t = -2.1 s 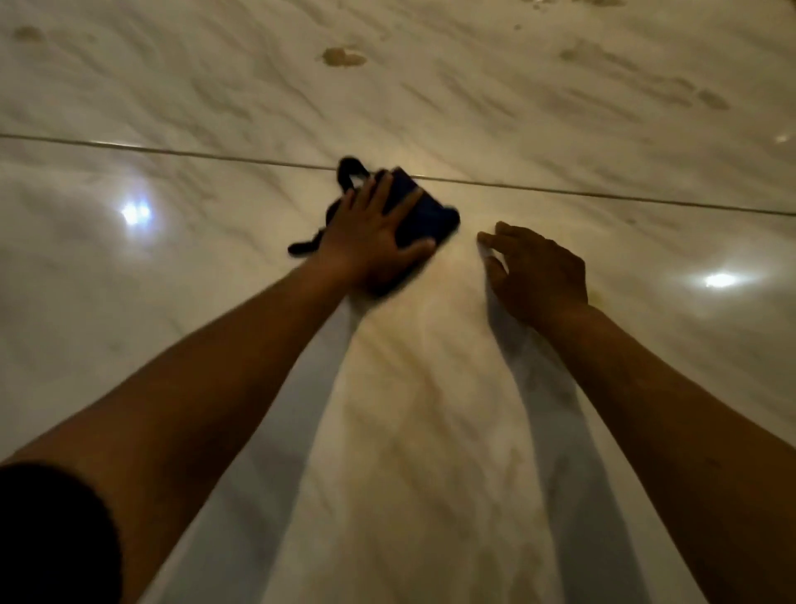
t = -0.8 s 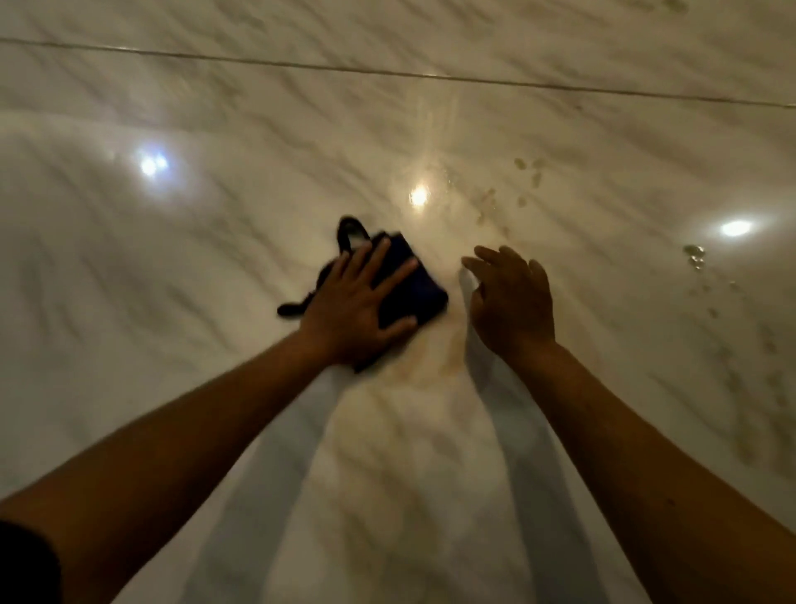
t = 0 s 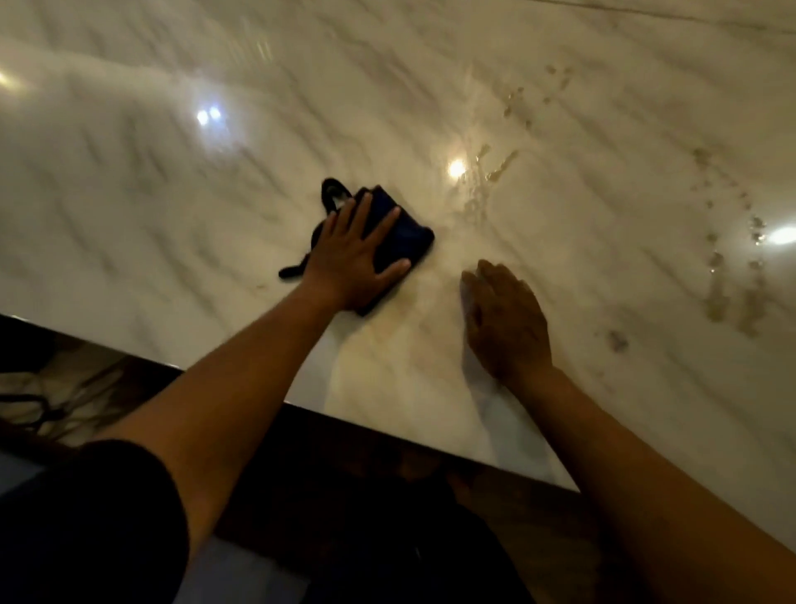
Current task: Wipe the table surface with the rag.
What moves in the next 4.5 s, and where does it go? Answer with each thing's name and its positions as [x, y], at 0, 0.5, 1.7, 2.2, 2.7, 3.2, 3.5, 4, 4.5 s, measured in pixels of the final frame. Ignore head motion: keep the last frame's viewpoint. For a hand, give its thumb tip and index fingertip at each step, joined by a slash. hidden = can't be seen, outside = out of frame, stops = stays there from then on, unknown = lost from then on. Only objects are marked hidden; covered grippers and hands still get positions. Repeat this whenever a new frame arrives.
dark blue rag: [366, 244] [369, 350] [502, 204] [516, 75] [527, 35] [573, 81] [579, 31] [596, 116] [681, 57]
left hand: [405, 263]/[390, 212] [407, 377]/[402, 313] [529, 236]/[539, 180] [559, 79]/[537, 43] [567, 37]/[547, 2] [601, 99]/[604, 52] [621, 36]/[600, 0] [555, 50]/[552, 27] [560, 63]/[553, 30]
right hand: [476, 305]/[473, 276] [467, 328]/[469, 294] [591, 145]/[592, 127] [594, 114]/[602, 94] [616, 69]/[624, 48] [686, 40]/[676, 35] [681, 62]/[676, 40] [567, 107]/[582, 79] [640, 41]/[678, 18]

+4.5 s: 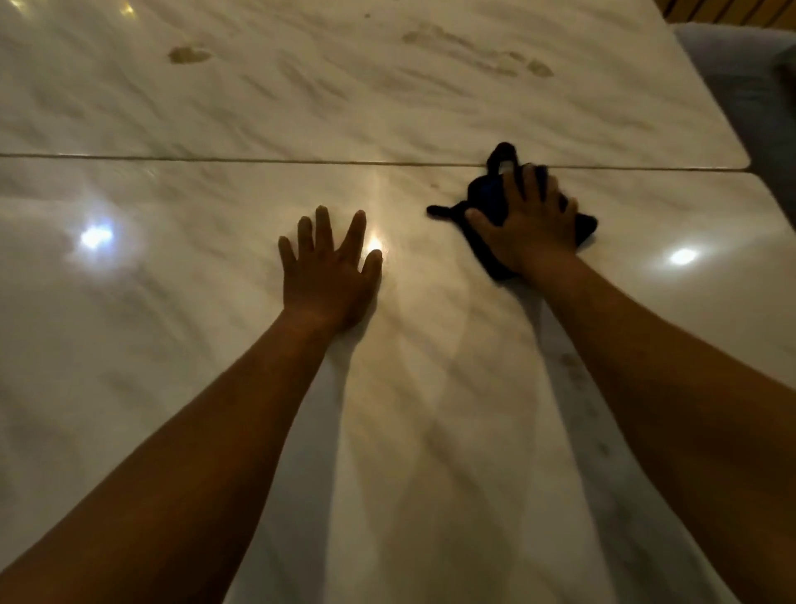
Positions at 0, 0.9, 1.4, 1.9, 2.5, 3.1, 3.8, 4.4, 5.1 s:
dark blue rag: [520, 220] [559, 351] [545, 494] [522, 559] outside outside outside outside [775, 538]
left hand: [373, 253]/[357, 211] [452, 269]/[441, 227] [451, 387]/[431, 321] [439, 437]/[417, 361] outside/[337, 532] outside outside outside [587, 600]/[563, 506]
right hand: [465, 212]/[504, 174] [525, 353]/[516, 300] [498, 504]/[492, 425] [473, 559]/[479, 473] outside outside outside outside [728, 512]/[746, 444]

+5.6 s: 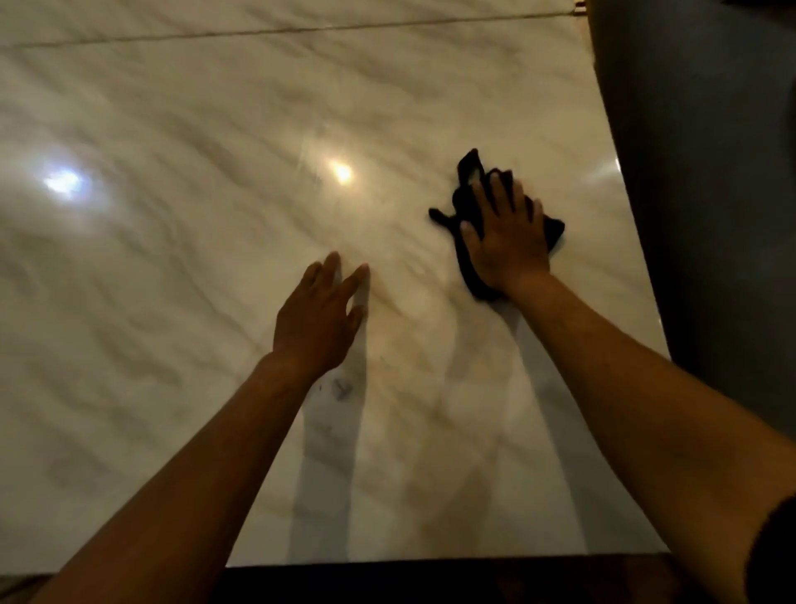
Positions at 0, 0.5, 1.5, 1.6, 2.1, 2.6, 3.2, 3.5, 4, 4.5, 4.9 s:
dark blue rag: [500, 232] [467, 321] [610, 399] [605, 323] [606, 374] [583, 239] [568, 149] [536, 41] outside outside outside
left hand: [363, 302]/[362, 258] [324, 391]/[324, 346] [532, 423]/[498, 378] [534, 417]/[497, 377] [532, 396]/[495, 359] [525, 252]/[486, 231] [525, 177]/[486, 160] [517, 121]/[483, 104] [503, 56]/[464, 47] outside outside
right hand: [466, 220]/[482, 182] [432, 322]/[435, 275] [590, 419]/[555, 371] [576, 336]/[554, 292] [589, 402]/[550, 357] [574, 268]/[534, 238] [557, 171]/[522, 145] [519, 49]/[493, 25] outside outside outside

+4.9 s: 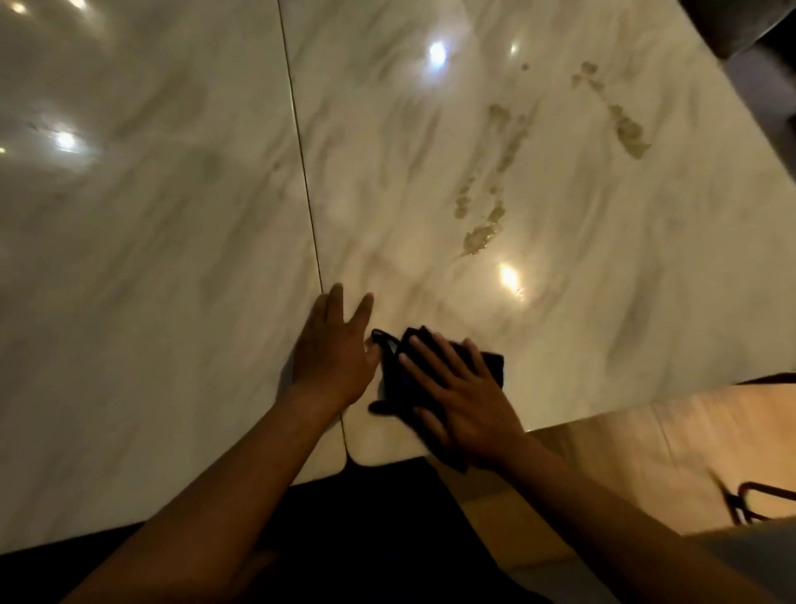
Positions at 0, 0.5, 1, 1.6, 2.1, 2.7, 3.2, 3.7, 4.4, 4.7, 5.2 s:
dark blue rag: [440, 390] [522, 380] [667, 356] [744, 319] [747, 320] [620, 308] [552, 300] [488, 181] [529, 186] [534, 76] [547, 119]
left hand: [380, 337]/[367, 287] [474, 378]/[458, 319] [603, 337]/[578, 280] [679, 301]/[640, 246] [699, 302]/[663, 250] [542, 301]/[471, 270] [480, 287]/[411, 253] [476, 270]/[394, 229] [517, 210]/[440, 178] [524, 205]/[447, 173] [553, 231]/[477, 204]
right hand: [415, 405]/[407, 353] [490, 381]/[494, 334] [636, 361]/[637, 315] [713, 322]/[714, 277] [715, 325]/[717, 278] [604, 329]/[578, 288] [536, 320]/[510, 280] [465, 189]/[453, 156] [512, 197]/[489, 167] [514, 75]/[506, 48] [530, 122]/[513, 95]

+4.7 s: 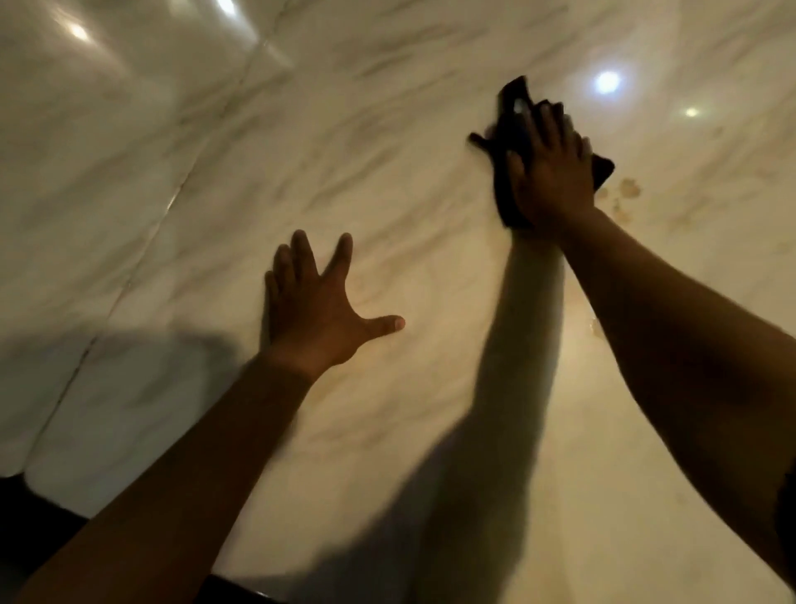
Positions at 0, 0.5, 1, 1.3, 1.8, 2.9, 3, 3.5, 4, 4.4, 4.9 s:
dark blue rag: [542, 167] [514, 229] [497, 376] [473, 572] outside outside outside [635, 603] [512, 414] [378, 389] [580, 309]
left hand: [401, 318]/[340, 230] [408, 371]/[343, 287] [396, 531]/[328, 427] [408, 547]/[341, 441] [510, 600]/[431, 477] outside outside outside [546, 412]/[492, 393] [404, 359]/[332, 371] [617, 308]/[569, 269]
right hand: [512, 153]/[529, 114] [482, 223]/[491, 178] [465, 380]/[465, 322] [439, 578]/[434, 513] outside/[560, 574] outside outside outside/[562, 593] [532, 279]/[486, 261] [540, 252]/[492, 234] [628, 133]/[598, 120]

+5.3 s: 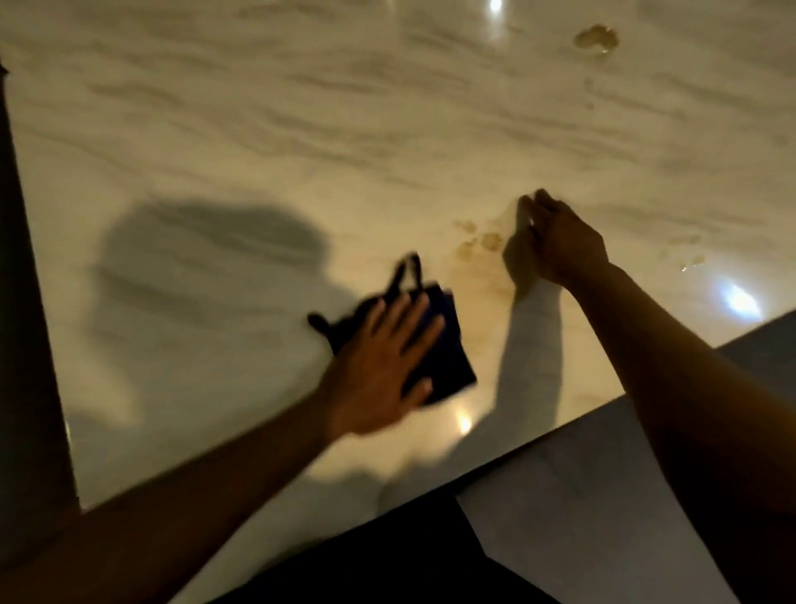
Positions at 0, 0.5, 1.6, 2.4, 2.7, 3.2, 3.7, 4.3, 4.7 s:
dark blue rag: [404, 347] [356, 350] [409, 347] [424, 195] [509, 328] [511, 287] [454, 348] [396, 307] [404, 229]
left hand: [427, 374]/[432, 314] [385, 379]/[379, 317] [441, 381]/[428, 318] [458, 207]/[432, 166] [537, 352]/[539, 296] [547, 295]/[513, 250] [492, 343]/[436, 317] [433, 297]/[377, 279] [442, 229]/[397, 197]
right hand: [533, 229]/[528, 198] [471, 362]/[474, 326] [548, 347]/[541, 326] [606, 200]/[583, 190] [579, 190]/[558, 173] [570, 198]/[550, 178] [517, 248]/[502, 215] [520, 250]/[503, 215] [538, 191]/[534, 158]

